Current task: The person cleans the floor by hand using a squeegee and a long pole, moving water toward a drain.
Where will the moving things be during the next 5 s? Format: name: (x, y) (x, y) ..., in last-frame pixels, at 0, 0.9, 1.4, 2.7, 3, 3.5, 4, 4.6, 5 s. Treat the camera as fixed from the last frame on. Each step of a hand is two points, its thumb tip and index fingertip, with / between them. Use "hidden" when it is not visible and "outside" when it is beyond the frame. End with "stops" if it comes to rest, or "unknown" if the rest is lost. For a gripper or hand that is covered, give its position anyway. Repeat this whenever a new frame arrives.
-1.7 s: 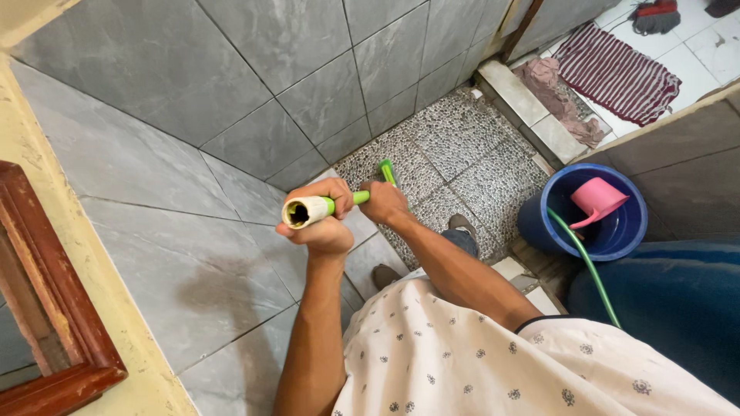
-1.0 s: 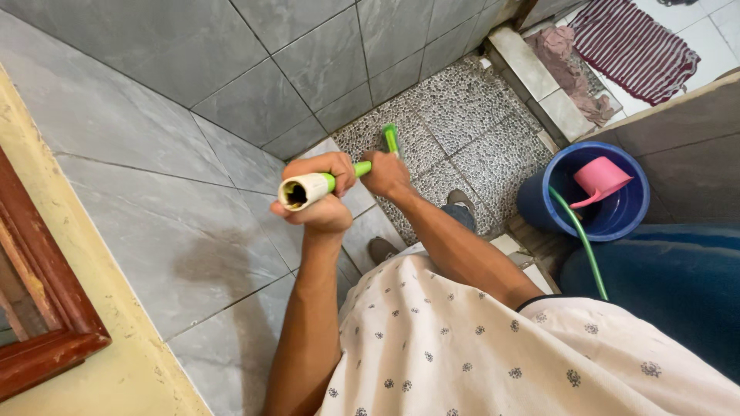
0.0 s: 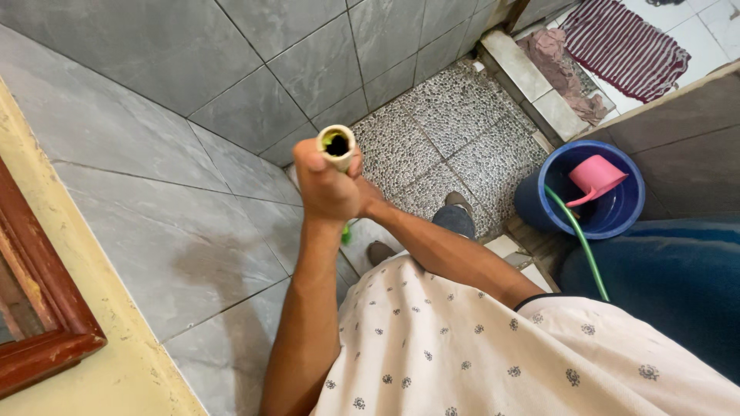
green long-handled floor squeegee: (343, 185) (363, 179) (350, 178) (357, 178) (376, 171) (376, 171) (370, 165) (377, 157) (393, 172)
left hand: (308, 163)/(346, 176) (340, 150)/(370, 169) (318, 147)/(355, 164) (339, 144)/(366, 161) (343, 175)/(380, 176) (367, 139)/(392, 161) (318, 161)/(367, 167) (287, 178)/(354, 170) (361, 173)/(395, 176)
right hand: (361, 167)/(361, 151) (350, 197)/(357, 192) (342, 194)/(348, 186) (350, 192)/(353, 181) (369, 178)/(376, 170) (359, 198)/(365, 189) (360, 178)/(366, 172) (377, 165)/(375, 158) (379, 178)/(389, 173)

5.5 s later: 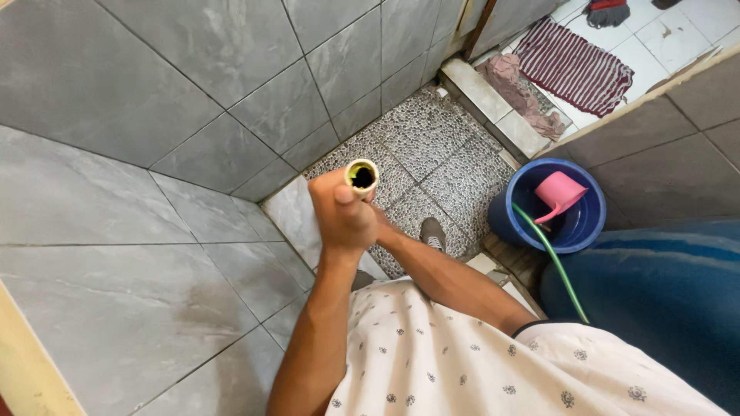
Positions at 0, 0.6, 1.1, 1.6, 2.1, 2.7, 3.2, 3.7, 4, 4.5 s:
green long-handled floor squeegee: (364, 208) (421, 153) (445, 137) (460, 141) (458, 138) (458, 125) (437, 101) (434, 92) (411, 98) (348, 99)
left hand: (340, 194)/(362, 203) (441, 115)/(447, 138) (420, 154)/(449, 143) (482, 125)/(482, 137) (530, 72)/(496, 115) (529, 52)/(488, 95) (460, 68)/(459, 87) (428, 68)/(445, 81) (446, 5)/(433, 59) (264, 86)/(324, 90)
right hand: (334, 219)/(335, 210) (394, 176)/(396, 175) (428, 154)/(427, 149) (430, 160)/(430, 158) (409, 166)/(409, 166) (405, 157)/(399, 153) (410, 132)/(406, 125) (415, 121)/(411, 114) (371, 135)/(371, 133) (354, 119)/(355, 116)

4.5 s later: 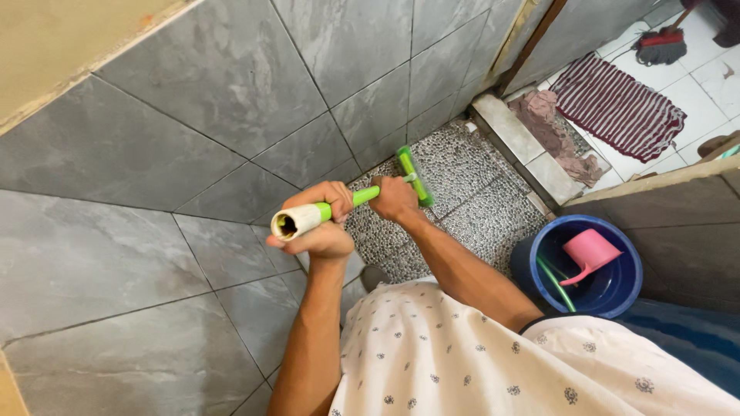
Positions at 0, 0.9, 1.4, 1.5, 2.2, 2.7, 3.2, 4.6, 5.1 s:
green long-handled floor squeegee: (363, 196) (324, 210) (300, 210) (315, 212) (361, 165) (381, 144) (406, 114) (397, 144) (359, 148)
left hand: (268, 245)/(335, 219) (266, 217)/(311, 217) (213, 221)/(278, 216) (258, 211)/(298, 209) (342, 129)/(358, 149) (365, 92)/(387, 122) (363, 81)/(379, 100) (419, 262)/(386, 272) (379, 75)/(365, 98)
right hand: (371, 195)/(373, 189) (309, 220)/(313, 208) (307, 215)/(311, 208) (303, 217)/(304, 208) (340, 168)/(342, 167) (366, 174)/(366, 167) (407, 136)/(402, 130) (407, 145)/(403, 140) (353, 176)/(351, 175)

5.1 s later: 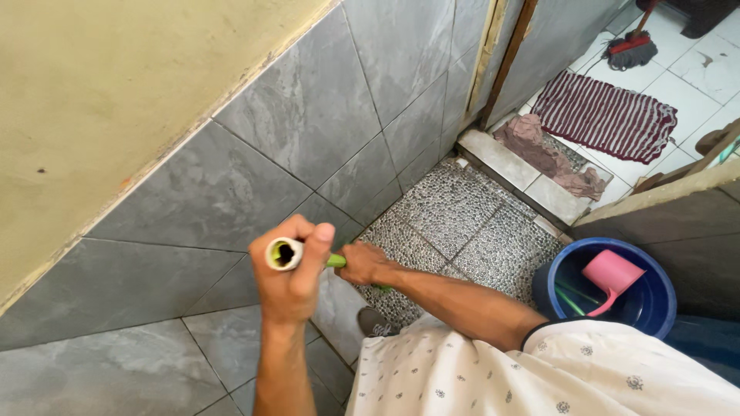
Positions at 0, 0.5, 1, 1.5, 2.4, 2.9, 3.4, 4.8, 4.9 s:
green long-handled floor squeegee: (334, 260) (352, 240) (380, 234) (387, 236) (378, 224) (365, 247) (371, 234) (376, 238) (376, 238)
left hand: (323, 229)/(317, 246) (310, 239)/(303, 272) (341, 245)/(332, 275) (380, 233)/(370, 258) (340, 216)/(336, 247) (390, 201)/(371, 232) (388, 187)/(372, 220) (413, 187)/(395, 217) (406, 195)/(386, 224)
right hand: (340, 272)/(339, 268) (365, 241)/(367, 237) (392, 228)/(392, 221) (385, 235)/(388, 229) (391, 222)/(388, 216) (402, 229)/(401, 235) (362, 241)/(363, 236) (359, 244)/(353, 230) (365, 223)/(357, 227)

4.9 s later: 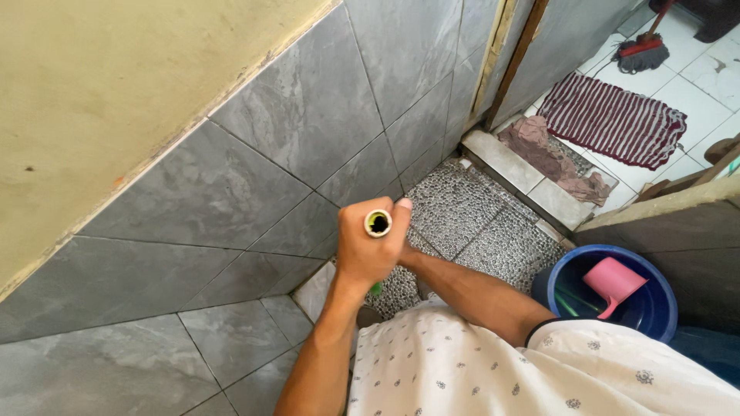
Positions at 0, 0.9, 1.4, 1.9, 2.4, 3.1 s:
green long-handled floor squeegee: (375, 243) (397, 225) (396, 240) (383, 240) (378, 230) (359, 240)
left hand: (405, 203)/(384, 232) (381, 222)/(375, 246) (427, 203)/(407, 234) (409, 202)/(390, 235) (350, 227)/(348, 254) (324, 233)/(322, 261)
right hand: (365, 225)/(356, 228) (396, 226)/(398, 218) (377, 238)/(375, 233) (361, 241)/(368, 238) (389, 222)/(403, 222) (370, 242)/(369, 233)

